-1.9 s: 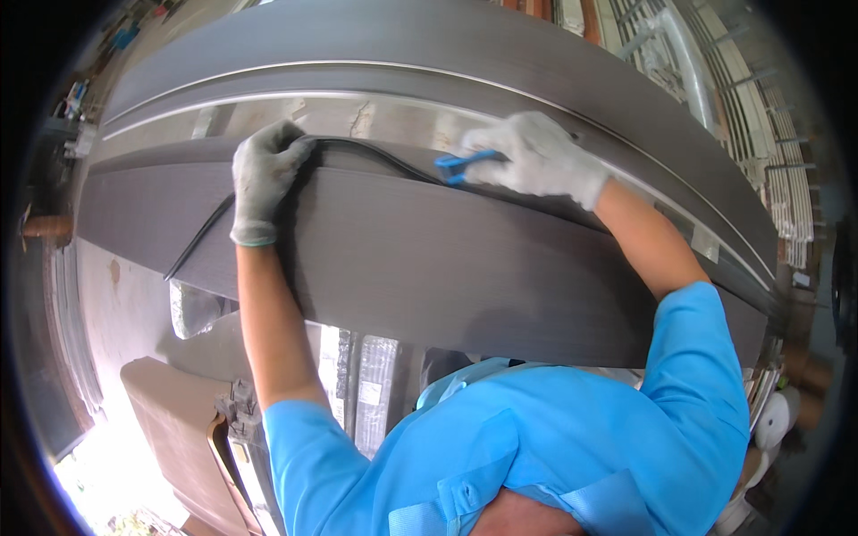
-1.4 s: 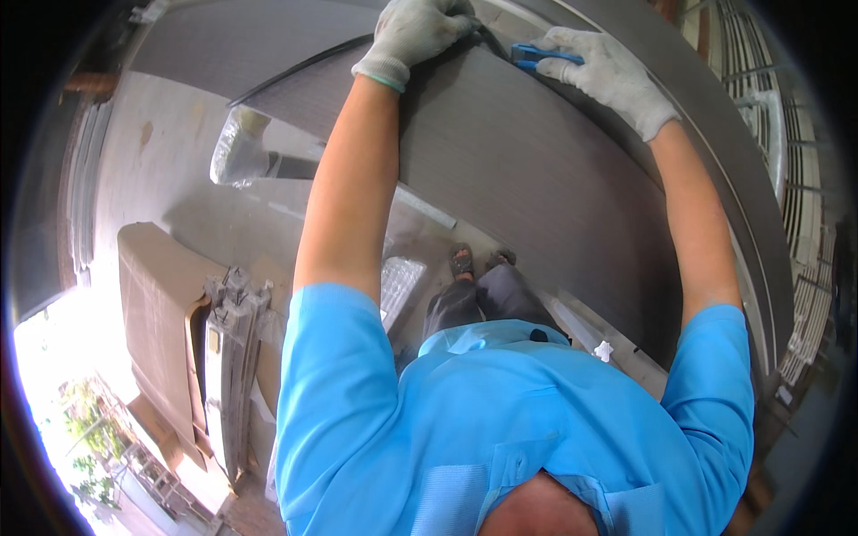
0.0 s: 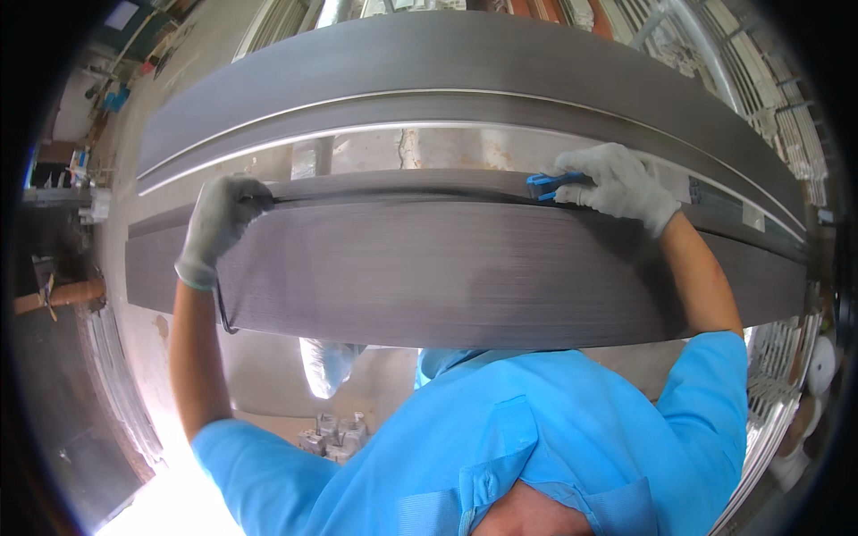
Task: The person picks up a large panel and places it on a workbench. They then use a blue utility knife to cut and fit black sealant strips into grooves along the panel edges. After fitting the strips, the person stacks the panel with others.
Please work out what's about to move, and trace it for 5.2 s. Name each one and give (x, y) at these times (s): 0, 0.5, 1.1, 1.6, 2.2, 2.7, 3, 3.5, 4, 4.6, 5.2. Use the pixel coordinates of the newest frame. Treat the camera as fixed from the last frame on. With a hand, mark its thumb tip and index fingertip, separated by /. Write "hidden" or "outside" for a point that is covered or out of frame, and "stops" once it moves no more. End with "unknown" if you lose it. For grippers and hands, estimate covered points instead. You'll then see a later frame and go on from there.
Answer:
blue utility knife: (554, 182) (551, 185) (551, 186) (484, 187) (495, 180) (554, 181) (547, 186) (404, 160) (407, 164) (395, 180) (229, 201)
black rubber sealant strip: (322, 200) (333, 200) (329, 198) (335, 189) (317, 196) (319, 193) (324, 193) (282, 219) (203, 258) (240, 209) (204, 210)
left hand: (258, 200)/(264, 194) (257, 226)/(261, 220) (274, 198)/(273, 192) (289, 190)/(285, 203) (289, 187)/(283, 197) (296, 189)/(292, 192) (296, 187)/(294, 191) (263, 218)/(276, 201) (141, 291)/(145, 294) (165, 222)/(166, 226) (173, 221)/(172, 223)
right hand: (561, 199)/(555, 172) (556, 201)/(548, 174) (557, 200)/(551, 176) (494, 195)/(483, 176) (501, 193)/(489, 175) (553, 193)/(547, 168) (546, 197)/(535, 169) (405, 175)/(397, 149) (408, 178)/(409, 153) (390, 196)/(396, 175) (233, 211)/(242, 200)

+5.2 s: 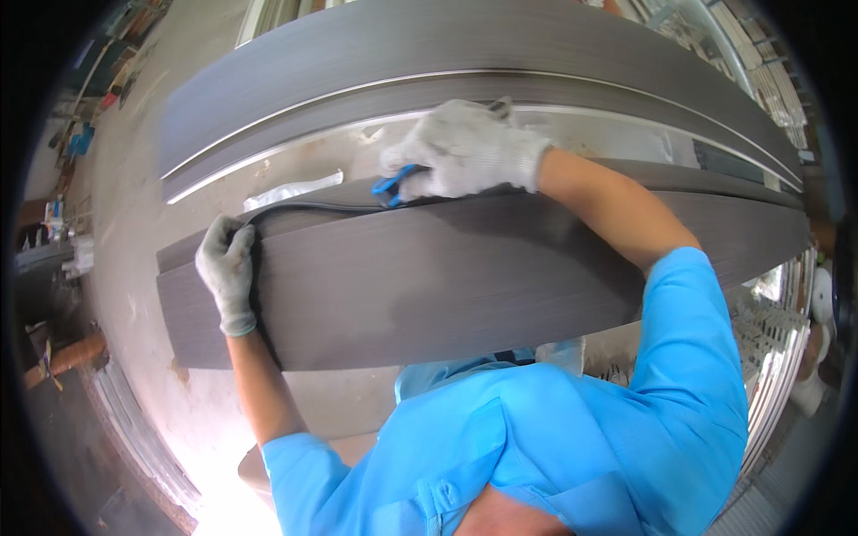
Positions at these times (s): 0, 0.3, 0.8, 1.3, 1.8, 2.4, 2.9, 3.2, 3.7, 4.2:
blue utility knife: (398, 181) (393, 179) (421, 168) (441, 167) (451, 166) (318, 198) (201, 235) (169, 248) (169, 249) (210, 185)
black rubber sealant strip: (298, 206) (266, 262) (209, 276) (201, 302) (222, 241) (226, 243) (187, 254) (177, 259) (178, 265) (185, 262)
left hand: (245, 228)/(242, 232) (218, 295)/(227, 304) (163, 319)/(163, 312) (156, 337)/(165, 332) (167, 270)/(173, 262) (166, 269)/(168, 265) (169, 265)/(171, 266) (169, 265)/(172, 264) (172, 260)/(175, 262) (172, 254)/(186, 243)
right hand: (415, 194)/(419, 178) (403, 188)/(400, 170) (427, 187)/(423, 159) (445, 182)/(437, 153) (454, 186)/(452, 153) (318, 212)/(306, 188) (204, 244)/(201, 225) (170, 255)/(176, 238) (173, 252)/(175, 236) (206, 208)/(209, 180)

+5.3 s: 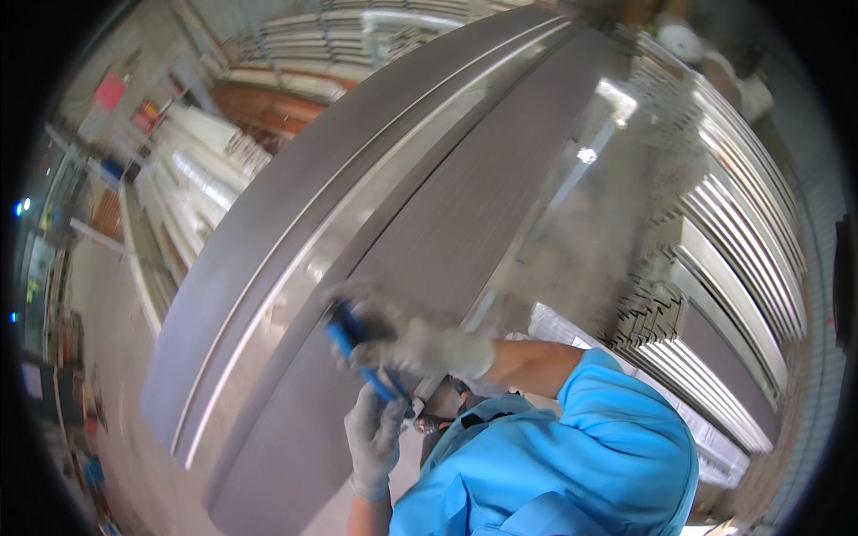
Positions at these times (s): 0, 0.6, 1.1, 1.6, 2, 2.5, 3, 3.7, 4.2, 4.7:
blue utility knife: (359, 351) (371, 503) (325, 495) (277, 464) (416, 441) (360, 513) (484, 455) (749, 211) (640, 370) (646, 412)
black rubber sealant strip: (422, 421) outside (287, 507) outside outside outside (509, 468) (555, 313) (461, 395) (485, 330)
left hand: (402, 398)/(395, 377) outside (250, 491)/(243, 476) (260, 523)/(273, 519) outside outside (500, 495)/(499, 479) (432, 397)/(433, 382) (489, 332)/(482, 324) (460, 316)/(452, 307)
right hand: (354, 361)/(332, 305) (395, 515)/(378, 501) (330, 506)/(328, 488) (316, 471)/(298, 463) (420, 447)/(421, 432) outside/(366, 524) (472, 497)/(457, 465) (739, 194)/(730, 201) (649, 356)/(636, 371) (647, 412)/(639, 410)

